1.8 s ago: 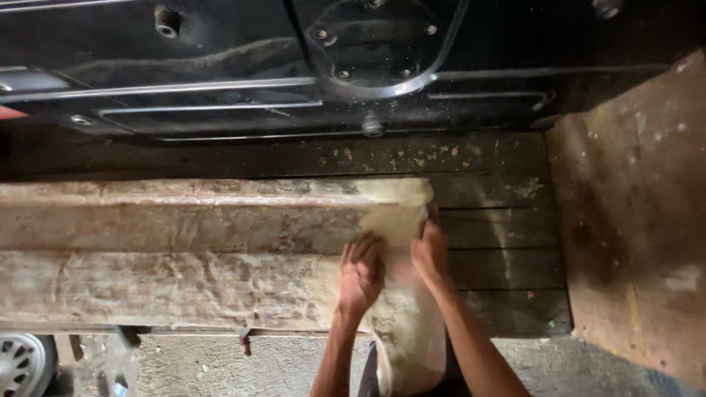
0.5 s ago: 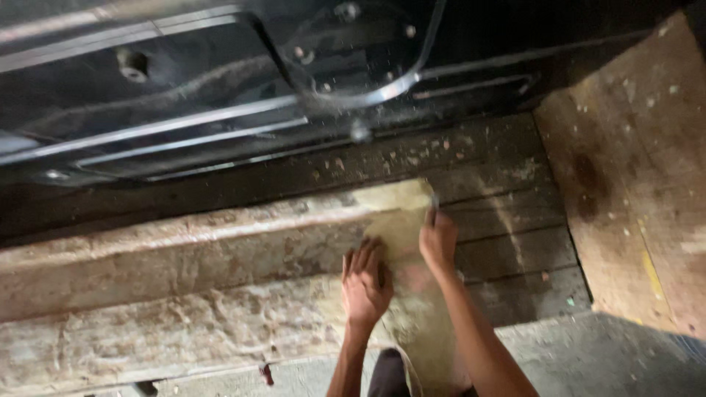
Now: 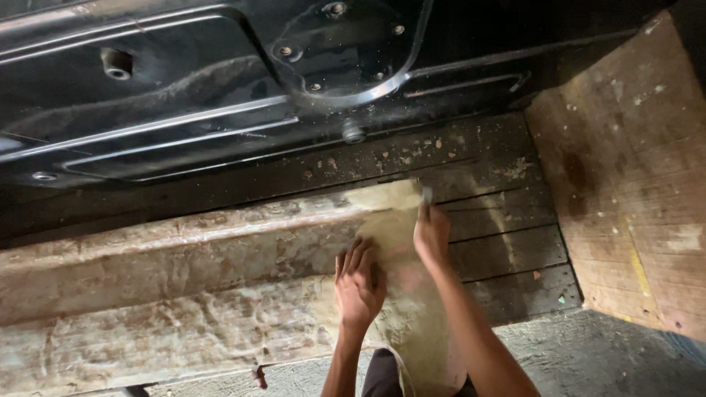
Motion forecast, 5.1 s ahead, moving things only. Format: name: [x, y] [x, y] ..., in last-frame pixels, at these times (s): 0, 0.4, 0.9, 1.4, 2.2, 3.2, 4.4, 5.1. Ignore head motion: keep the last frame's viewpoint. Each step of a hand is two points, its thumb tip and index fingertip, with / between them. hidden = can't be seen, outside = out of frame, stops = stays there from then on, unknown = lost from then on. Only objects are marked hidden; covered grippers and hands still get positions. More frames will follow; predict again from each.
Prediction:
folded gray sandpaper sheet: [426, 198] [424, 201] [423, 200] [423, 214] [423, 213] [419, 209] [447, 238] [435, 228]
left hand: [374, 265]/[374, 246] [376, 267]/[372, 245] [375, 265]/[372, 244] [371, 267]/[370, 248] [368, 261]/[367, 248] [360, 264]/[358, 253] [423, 228]/[420, 221] [405, 232]/[415, 227]
right hand: [423, 193]/[421, 214] [420, 196]/[419, 212] [420, 202]/[417, 219] [391, 226]/[395, 231] [408, 205]/[419, 191] [417, 198]/[439, 193] [445, 228]/[441, 217] [443, 219]/[436, 216]

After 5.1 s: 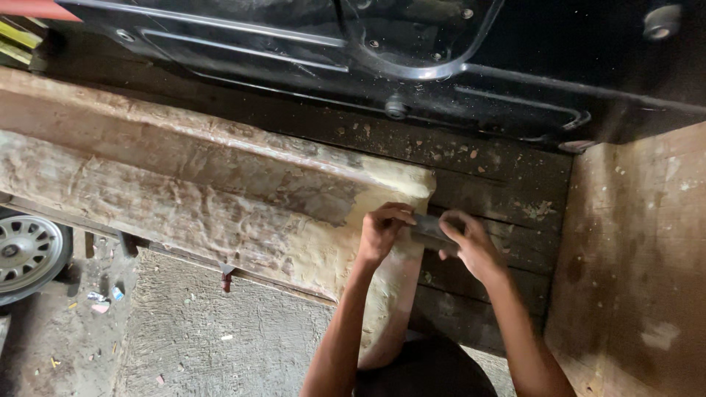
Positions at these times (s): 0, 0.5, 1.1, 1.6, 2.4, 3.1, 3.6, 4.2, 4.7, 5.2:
folded gray sandpaper sheet: [432, 229] [437, 211] [418, 210] [421, 210] [414, 214] [458, 217] [415, 217] [413, 208] stops
left hand: [404, 221]/[414, 219] [350, 203]/[356, 191] [360, 213]/[366, 194] [355, 210]/[361, 196] [357, 209]/[363, 196] [364, 208]/[370, 196] [389, 208]/[394, 200] [389, 201]/[398, 191] stops
right hand: [444, 225]/[440, 220] [435, 203]/[434, 203] [421, 205]/[430, 207] [430, 206]/[436, 205] [440, 205]/[442, 201] [467, 204]/[473, 207] [415, 227]/[427, 214] [419, 215]/[429, 199] [435, 213]/[432, 203] [428, 212]/[430, 203]

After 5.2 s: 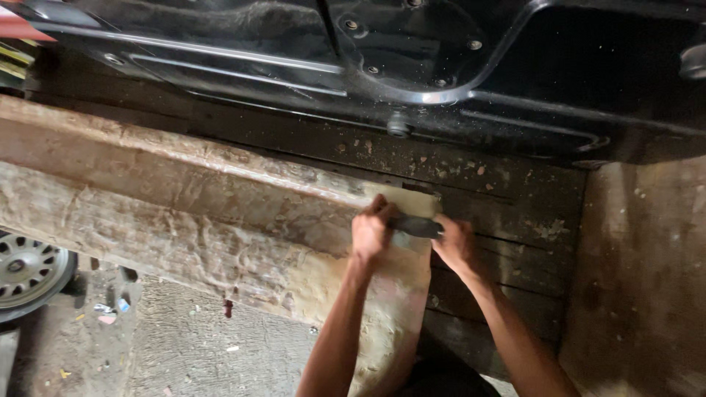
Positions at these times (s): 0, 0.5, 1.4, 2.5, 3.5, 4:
folded gray sandpaper sheet: [415, 228] [446, 233] [440, 231] [445, 229] [452, 259] [440, 236]
left hand: [392, 221]/[399, 214] [417, 230]/[428, 221] [419, 230]/[425, 221] [424, 230]/[429, 222] [436, 270]/[443, 262] [342, 230]/[350, 216]
right hand: [434, 232]/[435, 222] [451, 226]/[452, 220] [452, 222]/[449, 218] [459, 221]/[458, 216] [462, 245]/[461, 241] [451, 220]/[459, 228]

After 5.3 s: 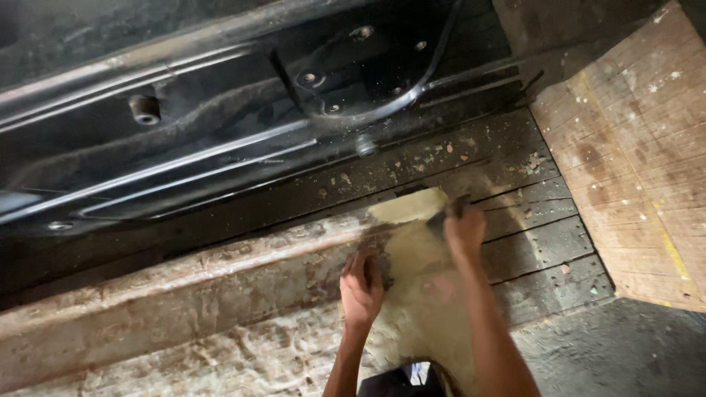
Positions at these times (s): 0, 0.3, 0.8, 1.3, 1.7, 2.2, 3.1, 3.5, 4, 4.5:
folded gray sandpaper sheet: [443, 219] [439, 226] [449, 217] [458, 229] [450, 216] [448, 208] [440, 211] [442, 201] [449, 185] [431, 184]
left hand: [372, 263]/[374, 251] [373, 266]/[374, 252] [368, 261]/[370, 251] [372, 262]/[372, 253] [372, 263]/[374, 251] [374, 259]/[374, 250] [372, 253]/[369, 242] [364, 251]/[361, 247] [358, 254]/[357, 248] [362, 257]/[361, 249]
right hand: [455, 202]/[461, 211] [452, 204]/[457, 211] [459, 203]/[462, 216] [466, 210]/[488, 218] [451, 194]/[460, 198] [455, 195]/[468, 197] [441, 184]/[456, 179] [438, 188]/[436, 195] [440, 198]/[442, 193] [429, 200]/[433, 198]

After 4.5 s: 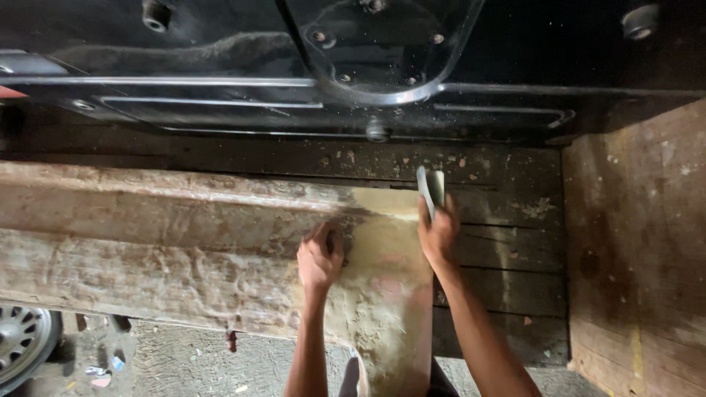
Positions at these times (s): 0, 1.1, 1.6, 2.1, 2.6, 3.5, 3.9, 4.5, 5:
folded gray sandpaper sheet: [430, 192] [430, 211] [430, 192] [437, 192] [422, 208] [430, 202] [450, 195] [451, 203] [423, 209]
left hand: [334, 234]/[336, 227] [335, 229]/[336, 223] [334, 230]/[337, 223] [337, 228]/[338, 227] [336, 227]/[339, 223] [347, 237]/[347, 225] [359, 240]/[361, 236] [355, 241]/[359, 240] [350, 236]/[354, 235]
right hand: [421, 206]/[427, 207] [421, 216]/[433, 235] [421, 211]/[436, 230] [420, 207]/[433, 231] [409, 213]/[418, 235] [415, 220]/[422, 228] [432, 205]/[438, 225] [428, 207]/[433, 228] [417, 218]/[419, 228]

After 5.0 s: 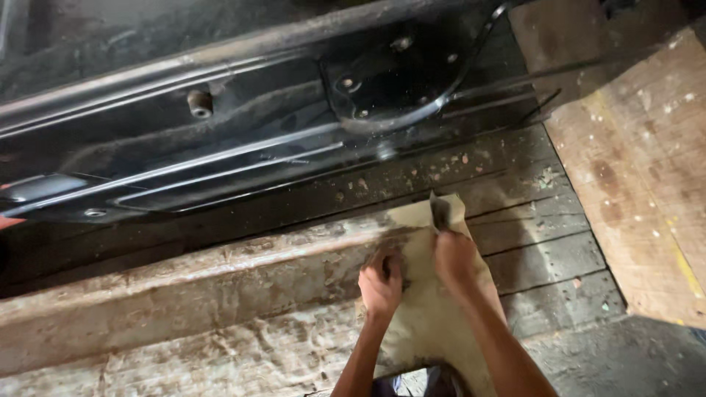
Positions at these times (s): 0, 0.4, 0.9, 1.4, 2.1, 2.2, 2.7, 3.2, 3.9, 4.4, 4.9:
folded gray sandpaper sheet: [441, 212] [455, 202] [448, 206] [453, 197] [445, 207] [450, 198] [447, 205] [446, 209] [446, 212] [439, 205] [448, 213]
left hand: [394, 257]/[397, 255] [394, 252]/[400, 239] [423, 241]/[408, 224] [417, 242]/[396, 215] [416, 240]/[396, 219] stops
right hand: [438, 221]/[443, 230] [438, 215]/[451, 232] [442, 214]/[455, 227] [448, 202]/[451, 228] [442, 201]/[450, 227] [443, 197]/[446, 220] [441, 198]/[443, 213] [440, 204]/[443, 218] [444, 213]/[448, 237] [453, 223]/[451, 216] [457, 231]/[452, 219]

